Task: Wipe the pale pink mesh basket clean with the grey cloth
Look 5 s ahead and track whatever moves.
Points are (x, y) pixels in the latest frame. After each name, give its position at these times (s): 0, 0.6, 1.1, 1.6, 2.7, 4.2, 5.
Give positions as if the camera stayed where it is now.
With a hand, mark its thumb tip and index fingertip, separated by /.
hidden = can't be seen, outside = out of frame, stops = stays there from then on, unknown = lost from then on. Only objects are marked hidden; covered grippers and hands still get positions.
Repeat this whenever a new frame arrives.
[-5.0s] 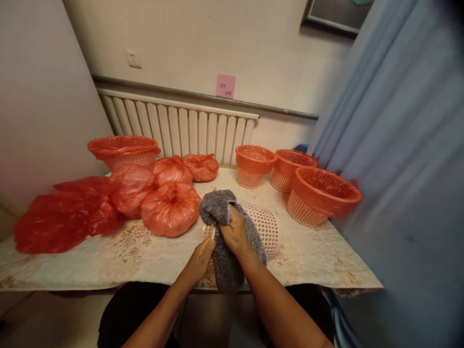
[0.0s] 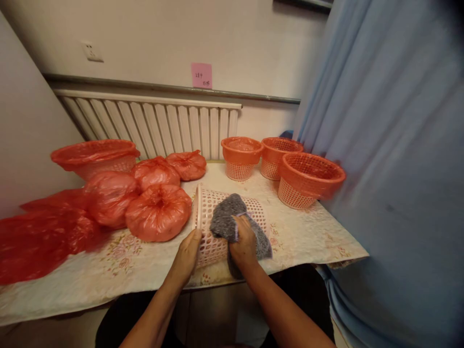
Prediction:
grey cloth: (233, 222) (214, 227) (211, 245) (201, 227) (203, 251) (204, 238) (221, 237)
right hand: (232, 232)/(225, 219) (211, 238)/(204, 226) (208, 263)/(205, 247) (202, 226)/(193, 208) (197, 272)/(194, 251) (202, 250)/(196, 234) (230, 225)/(225, 214)

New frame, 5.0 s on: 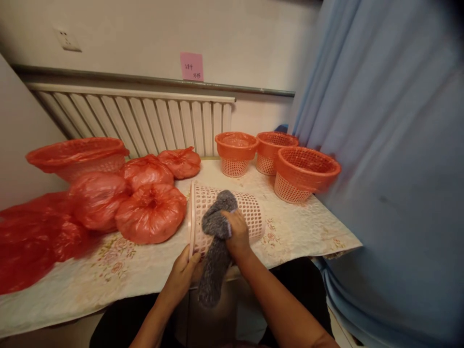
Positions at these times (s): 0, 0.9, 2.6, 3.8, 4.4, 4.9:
pale pink mesh basket: (223, 218) (228, 220) (226, 221) (224, 220) (214, 222) (215, 223)
grey cloth: (218, 237) (191, 246) (204, 246) (203, 225) (232, 234) (231, 226)
left hand: (201, 250)/(205, 243) (197, 258)/(199, 252) (192, 248)/(198, 240) (190, 261)/(197, 248) (193, 257)/(199, 251) (205, 262)/(211, 251)
right hand: (226, 224)/(221, 213) (188, 263)/(175, 249) (206, 261)/(196, 257) (195, 234)/(185, 223) (243, 228)/(240, 216) (237, 230)/(232, 216)

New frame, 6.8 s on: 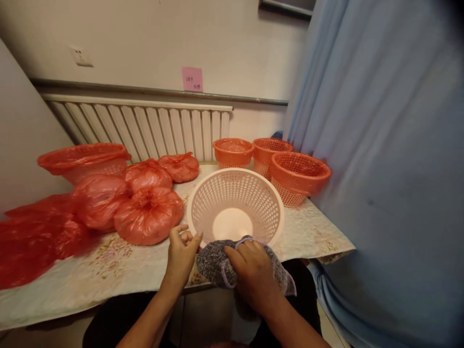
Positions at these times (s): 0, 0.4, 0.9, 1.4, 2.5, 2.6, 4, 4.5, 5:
pale pink mesh basket: (235, 213) (231, 207) (228, 205) (220, 205) (224, 210) (226, 216) (226, 220) (205, 207) (200, 206)
grey cloth: (228, 264) (214, 250) (226, 251) (212, 252) (214, 263) (211, 265) (250, 240) (244, 257) (276, 236)
left hand: (199, 230)/(188, 225) (197, 212)/(190, 205) (189, 202)/(187, 192) (187, 219)/(188, 210) unknown
right hand: (232, 257)/(225, 250) (216, 250)/(206, 238) (225, 259)/(222, 260) (223, 250)/(217, 240) (225, 258)/(219, 248) (223, 261)/(216, 250) (258, 223)/(258, 220) (248, 244)/(248, 239) (277, 222)/(281, 220)

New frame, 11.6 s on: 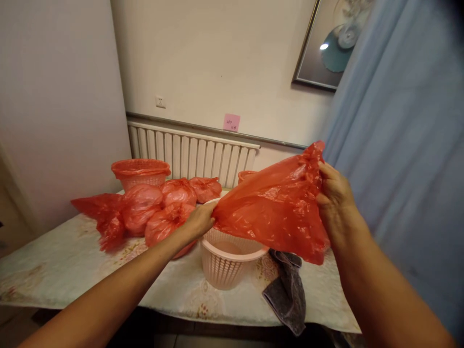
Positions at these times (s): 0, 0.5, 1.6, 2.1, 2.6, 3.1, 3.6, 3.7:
empty red plastic bag: (276, 205) (267, 215) (233, 220) (233, 220) (230, 222) (237, 223) (236, 230) (235, 230)
left hand: (212, 218)/(225, 205) (220, 220)/(226, 207) (203, 212)/(199, 209) (195, 217)/(197, 209) unknown
right hand: (311, 164)/(313, 162) (287, 169)/(290, 165) (245, 231)/(240, 226) (262, 202)/(262, 201) (273, 210)/(271, 210) (281, 233)/(279, 223) (273, 246)/(274, 239) (274, 244)/(274, 237)

